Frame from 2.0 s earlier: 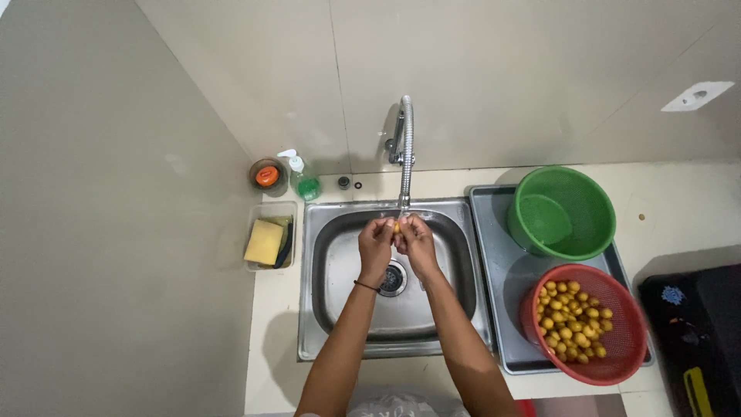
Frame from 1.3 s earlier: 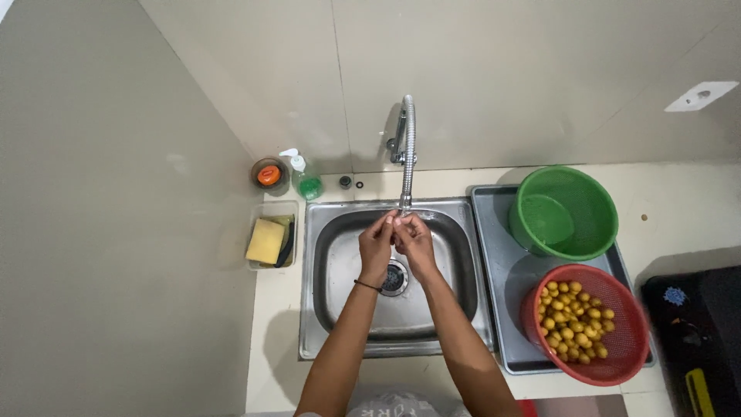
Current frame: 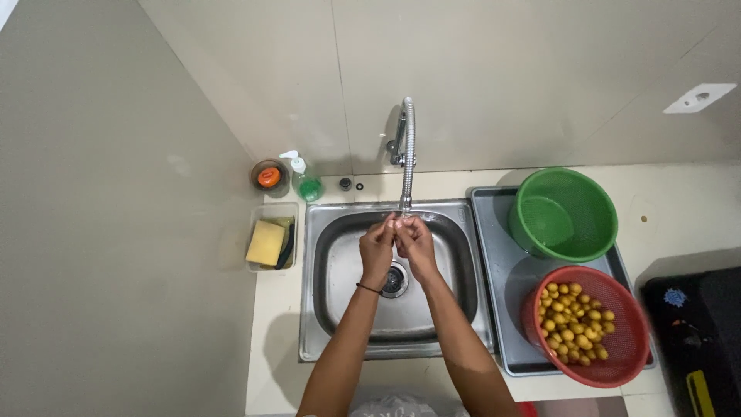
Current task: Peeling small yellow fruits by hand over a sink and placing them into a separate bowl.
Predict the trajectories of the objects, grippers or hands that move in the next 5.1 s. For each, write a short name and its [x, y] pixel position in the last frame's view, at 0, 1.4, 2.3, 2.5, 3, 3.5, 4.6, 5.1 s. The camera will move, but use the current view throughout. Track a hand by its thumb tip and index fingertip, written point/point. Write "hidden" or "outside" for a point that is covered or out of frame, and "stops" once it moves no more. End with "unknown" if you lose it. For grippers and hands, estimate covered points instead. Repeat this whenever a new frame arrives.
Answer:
left hand: [393, 222]/[393, 215] [391, 223]/[403, 231] [391, 214]/[403, 232] [390, 220]/[400, 232] [389, 217]/[399, 226] [390, 215]/[399, 226] [395, 219]/[399, 213] [391, 218]/[397, 213]

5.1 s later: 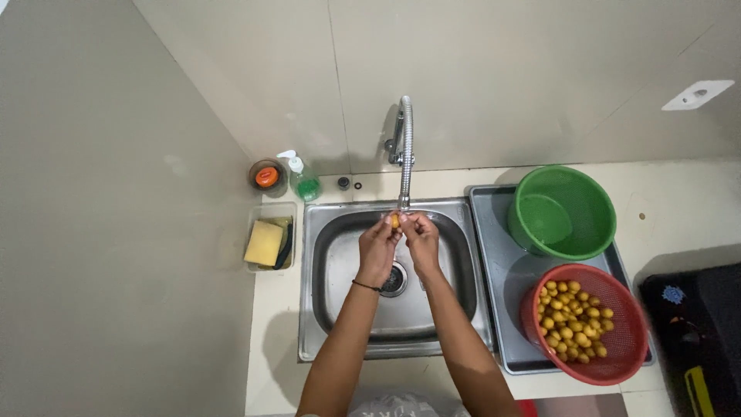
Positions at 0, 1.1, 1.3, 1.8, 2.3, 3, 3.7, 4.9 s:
left hand: [390, 217]/[397, 212] [387, 213]/[399, 219] [384, 212]/[395, 218] [382, 212]/[400, 216] [393, 214]/[402, 211] [389, 209]/[407, 224] [389, 211]/[402, 221] [392, 213]/[399, 212]

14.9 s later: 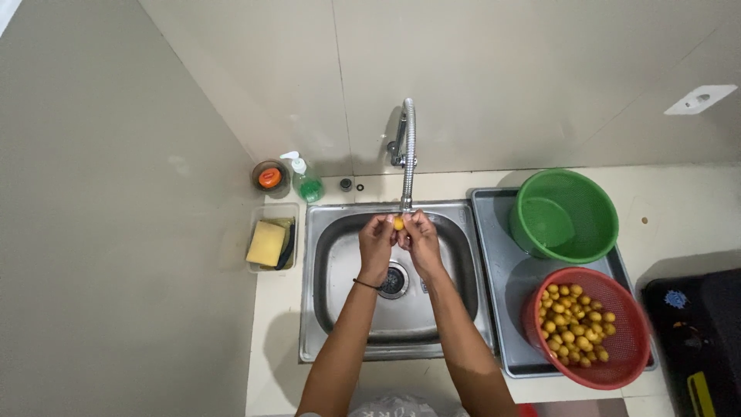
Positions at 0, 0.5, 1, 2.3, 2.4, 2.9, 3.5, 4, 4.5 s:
small round yellow fruit: [398, 224] [399, 223] [400, 224] hidden hidden [396, 220] [398, 220] [399, 222] [434, 233]
left hand: [391, 217]/[396, 220] [396, 217]/[402, 213] [394, 215]/[403, 218] [393, 215]/[402, 223] [398, 217]/[405, 227] [391, 214]/[398, 234] [395, 221]/[402, 212] [393, 222]/[400, 210] [429, 238]/[430, 226]
right hand: [405, 213]/[408, 223] [403, 215]/[404, 218] [407, 213]/[408, 224] [398, 217]/[400, 219] [401, 217]/[402, 219] [404, 216]/[403, 219] [398, 225]/[401, 219] [402, 227]/[403, 219] [435, 237]/[439, 228]

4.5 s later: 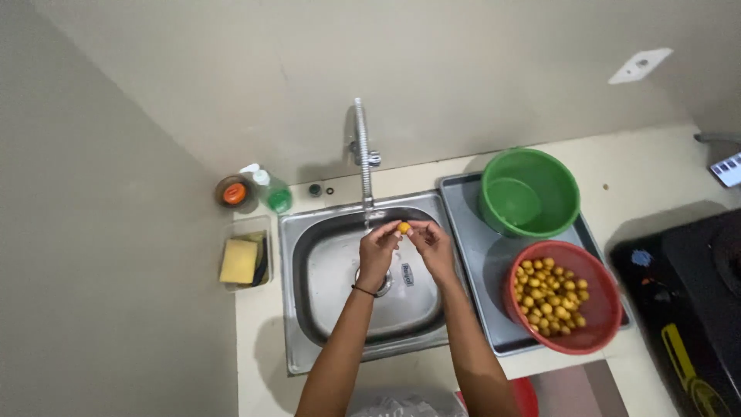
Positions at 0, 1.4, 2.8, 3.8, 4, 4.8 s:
small round yellow fruit: hidden hidden hidden hidden [524, 264] [375, 224]
left hand: [400, 233]/[399, 221] [497, 201]/[494, 204] [531, 302]/[532, 296] [543, 282]/[545, 275] [499, 262]/[506, 257] [362, 231]/[365, 223]
right hand: [405, 231]/[409, 222] [498, 212]/[501, 201] [554, 300]/[548, 298] [547, 297]/[555, 288] [521, 268]/[524, 259] [375, 232]/[379, 216]

